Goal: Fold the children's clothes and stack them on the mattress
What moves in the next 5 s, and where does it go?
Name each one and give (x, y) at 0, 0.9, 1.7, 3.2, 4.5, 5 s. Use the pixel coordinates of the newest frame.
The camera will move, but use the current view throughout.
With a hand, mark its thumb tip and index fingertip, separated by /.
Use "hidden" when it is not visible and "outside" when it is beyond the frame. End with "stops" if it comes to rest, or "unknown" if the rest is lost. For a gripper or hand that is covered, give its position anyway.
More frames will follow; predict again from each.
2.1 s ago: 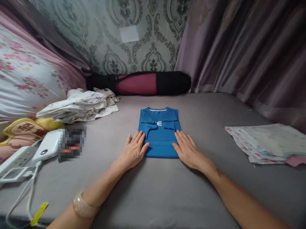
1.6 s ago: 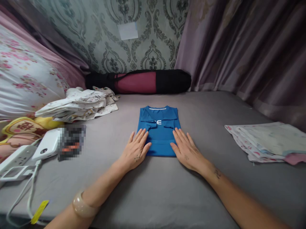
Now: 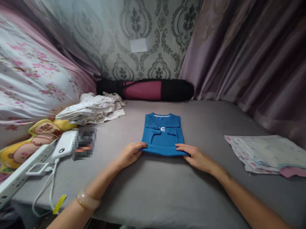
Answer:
blue child's T-shirt: (163, 135) (163, 121) stops
left hand: (143, 150)/(148, 148) (148, 114)/(148, 114) (149, 115)/(147, 117) (147, 124)/(145, 123) (160, 119)/(153, 114) (156, 119)/(151, 114)
right hand: (186, 155)/(175, 150) (176, 114)/(178, 117) (177, 116)/(179, 118) (182, 124)/(181, 124) (166, 118)/(169, 114) (172, 119)/(174, 115)

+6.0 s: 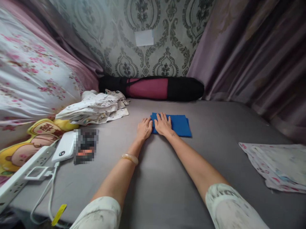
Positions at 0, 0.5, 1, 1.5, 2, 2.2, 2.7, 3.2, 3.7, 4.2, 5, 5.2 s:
blue child's T-shirt: (171, 125) (171, 125) (171, 125) (171, 125) (171, 125) (171, 125) (171, 125) (170, 125) (171, 124) (175, 129) (170, 136) (170, 136)
left hand: (152, 122)/(151, 118) (149, 120)/(148, 117) (148, 120)/(148, 117) (165, 121)/(162, 116) (164, 121)/(159, 115) (163, 120)/(158, 116) (160, 115)/(158, 116) (157, 117)/(157, 116) (158, 115)/(158, 112) (153, 125)/(157, 123) (166, 133)/(165, 127) (167, 136)/(165, 127)
right hand: (156, 120)/(158, 115) (152, 120)/(155, 115) (151, 120)/(152, 115) (169, 122)/(170, 117) (174, 121)/(179, 116) (175, 121)/(180, 117) (179, 117)/(180, 118) (179, 119)/(178, 118) (184, 117)/(181, 113) (196, 129)/(188, 128) (172, 134)/(170, 126) (169, 136)/(168, 128)

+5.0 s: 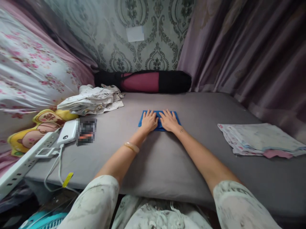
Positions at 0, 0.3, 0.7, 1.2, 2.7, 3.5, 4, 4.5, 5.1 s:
left hand: (157, 118)/(156, 114) (158, 121)/(156, 115) (158, 116)/(158, 111) (157, 117)/(155, 111) (140, 117)/(141, 113) (136, 115)/(138, 113) (143, 117)/(143, 113) (148, 122)/(147, 116) (149, 123)/(147, 117)
right hand: (162, 118)/(160, 113) (160, 121)/(159, 115) (160, 117)/(158, 111) (161, 117)/(160, 111) (157, 116)/(159, 111) (139, 118)/(142, 113) (147, 115)/(149, 110) (152, 116)/(154, 111) (161, 118)/(164, 113)

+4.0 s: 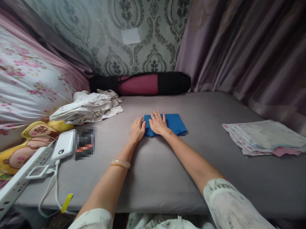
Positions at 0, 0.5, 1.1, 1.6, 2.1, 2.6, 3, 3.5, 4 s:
blue child's T-shirt: (164, 125) (164, 125) (164, 125) (164, 125) (164, 125) (170, 128) (224, 126) (273, 133) (278, 131)
left hand: (145, 122)/(144, 118) (151, 127)/(149, 121) (152, 128)/(149, 122) (147, 121)/(143, 125) (149, 123)/(146, 124) unknown
right hand: (149, 120)/(150, 114) (155, 121)/(156, 115) (164, 122)/(166, 116) (181, 119)/(182, 121) (176, 122)/(175, 120) (176, 122)/(178, 121) (231, 123)/(231, 123) (302, 128)/outside (300, 126)/(299, 123)

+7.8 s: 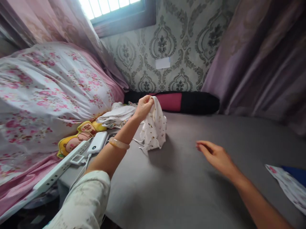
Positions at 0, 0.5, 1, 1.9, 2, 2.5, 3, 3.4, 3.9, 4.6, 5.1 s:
white baby wrap top with cartoon print: (153, 126) (172, 139) (182, 143) (180, 143) (180, 143) (175, 146) (172, 146) (172, 140) (190, 131) (186, 137) (187, 137)
left hand: (156, 97)/(155, 101) (173, 121)/(172, 120) (171, 139)/(166, 132) (154, 141)/(160, 140) (154, 138)/(160, 137) (164, 138)/(163, 137) (161, 135)/(160, 136) (157, 123)/(155, 123) (163, 115)/(159, 117) (164, 105)/(161, 108) (167, 109)/(164, 111)
right hand: (200, 146)/(196, 144) (184, 135)/(182, 133) (200, 131)/(195, 130) (207, 133)/(202, 131) (208, 134)/(201, 131) (196, 139)/(193, 135) (195, 134)/(192, 135) (203, 126)/(200, 126) (221, 111)/(216, 111) (225, 111)/(217, 116) (219, 114)/(215, 118)

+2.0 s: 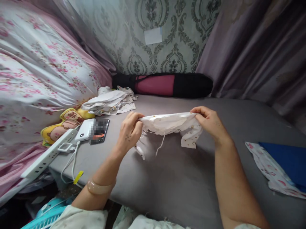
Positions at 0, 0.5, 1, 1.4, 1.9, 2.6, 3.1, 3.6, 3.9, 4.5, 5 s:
white baby wrap top with cartoon print: (167, 126) (163, 130) (160, 129) (159, 123) (175, 113) (170, 119) (173, 119) (169, 139) (168, 155) (171, 136) (171, 131)
left hand: (140, 122)/(146, 121) (151, 122)/(152, 121) (149, 119)/(148, 120) (142, 106)/(141, 107) (146, 96)/(142, 98) (145, 84)/(144, 88) (151, 90)/(149, 92) (141, 92)/(137, 95) (156, 119)/(152, 122) (161, 113)/(159, 114) (163, 108)/(160, 111)
right hand: (196, 116)/(190, 114) (184, 121)/(181, 118) (183, 117)/(181, 118) (190, 107)/(188, 108) (208, 88)/(204, 90) (212, 88)/(205, 96) (207, 92)/(203, 98) (226, 106)/(216, 112) (189, 124)/(189, 129) (185, 117)/(186, 119) (182, 112)/(183, 113)

